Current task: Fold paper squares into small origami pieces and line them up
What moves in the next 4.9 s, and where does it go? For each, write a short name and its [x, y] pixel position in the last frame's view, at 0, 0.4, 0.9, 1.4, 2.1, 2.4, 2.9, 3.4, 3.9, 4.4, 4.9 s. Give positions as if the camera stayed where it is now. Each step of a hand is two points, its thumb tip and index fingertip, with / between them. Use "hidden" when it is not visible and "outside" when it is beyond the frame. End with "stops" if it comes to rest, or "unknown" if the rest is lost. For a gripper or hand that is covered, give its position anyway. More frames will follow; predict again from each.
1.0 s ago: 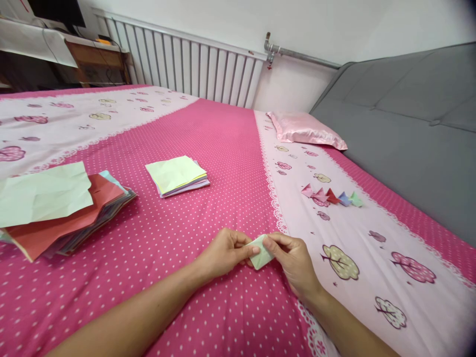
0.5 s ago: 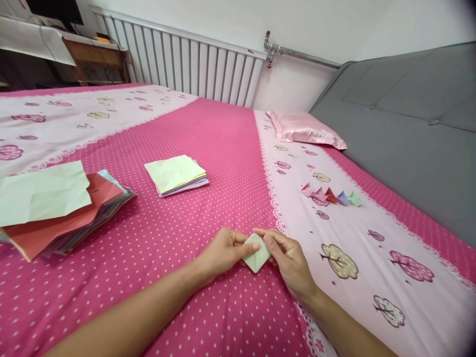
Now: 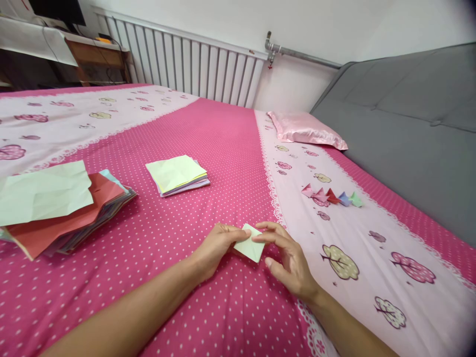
light green origami paper: [251, 244] [251, 243] [250, 240] [249, 237] [253, 245] [258, 243] [261, 244] [261, 242] [263, 245] [258, 249] [257, 245]
left hand: [251, 233]/[253, 245] [251, 233]/[252, 243] [250, 231]/[253, 240] [251, 229]/[253, 235] [255, 236]/[255, 247] [256, 245]/[265, 249] [256, 251]/[272, 246] [264, 243]/[273, 251] [264, 243]/[268, 257] [264, 245]/[262, 259] [260, 238]/[264, 250]
right hand: [266, 261]/[255, 242] [263, 259]/[254, 242] [257, 261]/[252, 240] [256, 260]/[253, 236] [259, 250]/[252, 245] [260, 248]/[256, 244] [264, 244]/[262, 245] [265, 243]/[262, 240] [269, 242]/[276, 242] [265, 245]/[263, 237] [271, 243]/[274, 232]

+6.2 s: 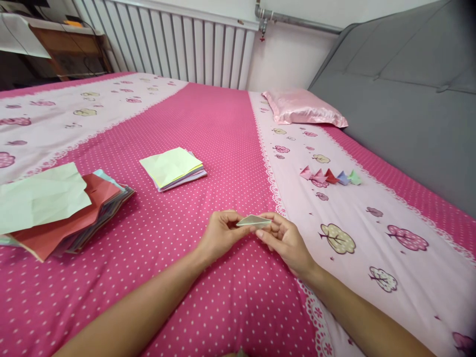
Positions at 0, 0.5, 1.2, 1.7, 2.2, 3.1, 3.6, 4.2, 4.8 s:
light green origami paper: [254, 221] [261, 223] [259, 217] [260, 222] [255, 223] [256, 227] [260, 237] [257, 225] [257, 225]
left hand: [257, 227]/[255, 228] [258, 230]/[262, 223] [257, 225]/[260, 224] [257, 224]/[259, 216] [255, 222]/[254, 211] [258, 229]/[260, 235] [261, 233]/[261, 242] [259, 229]/[264, 212] [261, 229]/[269, 212]
right hand: [259, 231]/[258, 221] [266, 227]/[264, 221] [265, 228]/[262, 230] [263, 228]/[271, 224] [261, 224]/[263, 216] [258, 231]/[255, 227] [260, 230]/[260, 232] [263, 220]/[260, 220] [263, 221]/[259, 218]

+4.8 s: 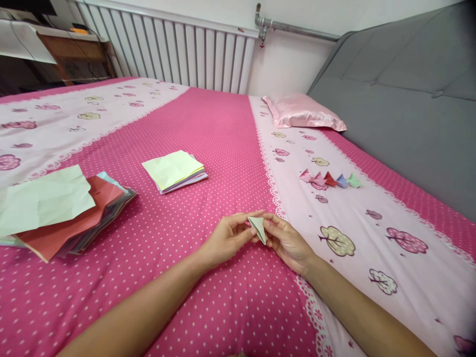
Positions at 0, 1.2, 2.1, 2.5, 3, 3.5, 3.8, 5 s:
light green origami paper: [258, 227] [254, 236] [253, 232] [250, 233] [227, 238] [219, 247] [217, 245] [223, 253]
left hand: [262, 231]/[270, 214] [257, 238]/[259, 221] [265, 242]/[260, 228] [261, 240]/[256, 224] [237, 250]/[228, 226] [230, 261]/[226, 247] [221, 255]/[217, 236] [223, 256]/[223, 250]
right hand: [263, 223]/[260, 220] [254, 239]/[253, 224] [259, 230]/[256, 231] [252, 227]/[248, 229] [252, 229]/[235, 224] [230, 250]/[226, 240] [228, 249]/[223, 244] [229, 254]/[221, 251]

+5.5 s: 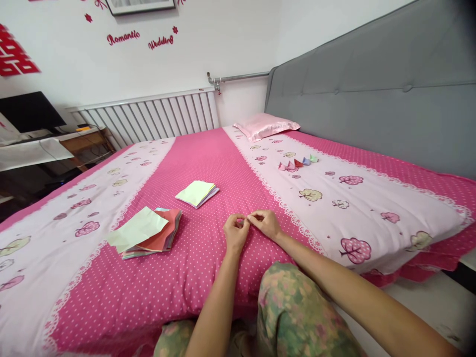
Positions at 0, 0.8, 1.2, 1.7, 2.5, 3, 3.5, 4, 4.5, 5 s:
left hand: [247, 220]/[246, 219] [236, 220]/[239, 218] [236, 222]/[240, 221] [240, 223]/[247, 222] [241, 224]/[245, 223] [243, 223]/[245, 217] stops

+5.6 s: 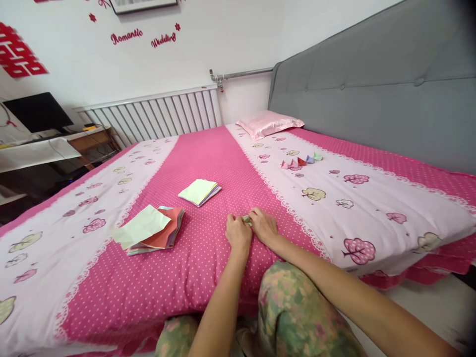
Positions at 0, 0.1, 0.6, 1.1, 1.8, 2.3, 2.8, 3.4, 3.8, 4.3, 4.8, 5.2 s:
light green origami paper: [247, 219] [246, 219] [249, 219] [247, 220] [246, 219] [244, 211] [273, 165] stops
left hand: [243, 223]/[243, 222] [242, 222]/[243, 223] [242, 218]/[242, 220] [241, 220]/[242, 223] [217, 228]/[216, 224] [217, 227]/[215, 223] [216, 228]/[214, 223] [216, 228]/[214, 224] [216, 228]/[213, 224] [215, 226]/[213, 223] [213, 235]/[211, 228] [215, 238]/[211, 230]
right hand: [250, 219]/[250, 221] [250, 219]/[250, 222] [252, 218]/[249, 222] [251, 216]/[249, 221] [259, 212]/[250, 211] [253, 210]/[251, 210] [277, 170]/[277, 169] [278, 167]/[280, 165] [282, 170]/[285, 162] [297, 195]/[297, 188] [320, 215]/[315, 204] [326, 214]/[320, 206]

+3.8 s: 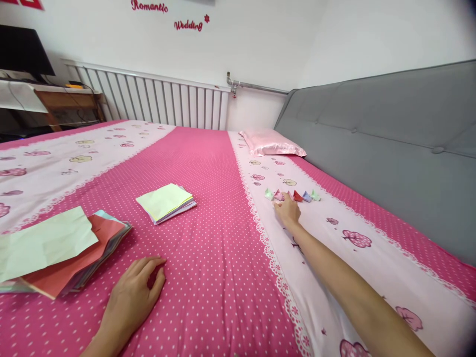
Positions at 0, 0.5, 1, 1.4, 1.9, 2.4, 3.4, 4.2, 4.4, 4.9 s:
left hand: [165, 272]/[165, 262] [164, 270]/[165, 261] [152, 289]/[158, 271] [154, 297]/[156, 276] [154, 297]/[156, 278] [153, 299]/[156, 280] [153, 300]/[157, 281] stops
right hand: [276, 203]/[282, 194] [289, 247]/[289, 235] [315, 292]/[310, 270] [323, 294]/[316, 275] [324, 294]/[317, 277] stops

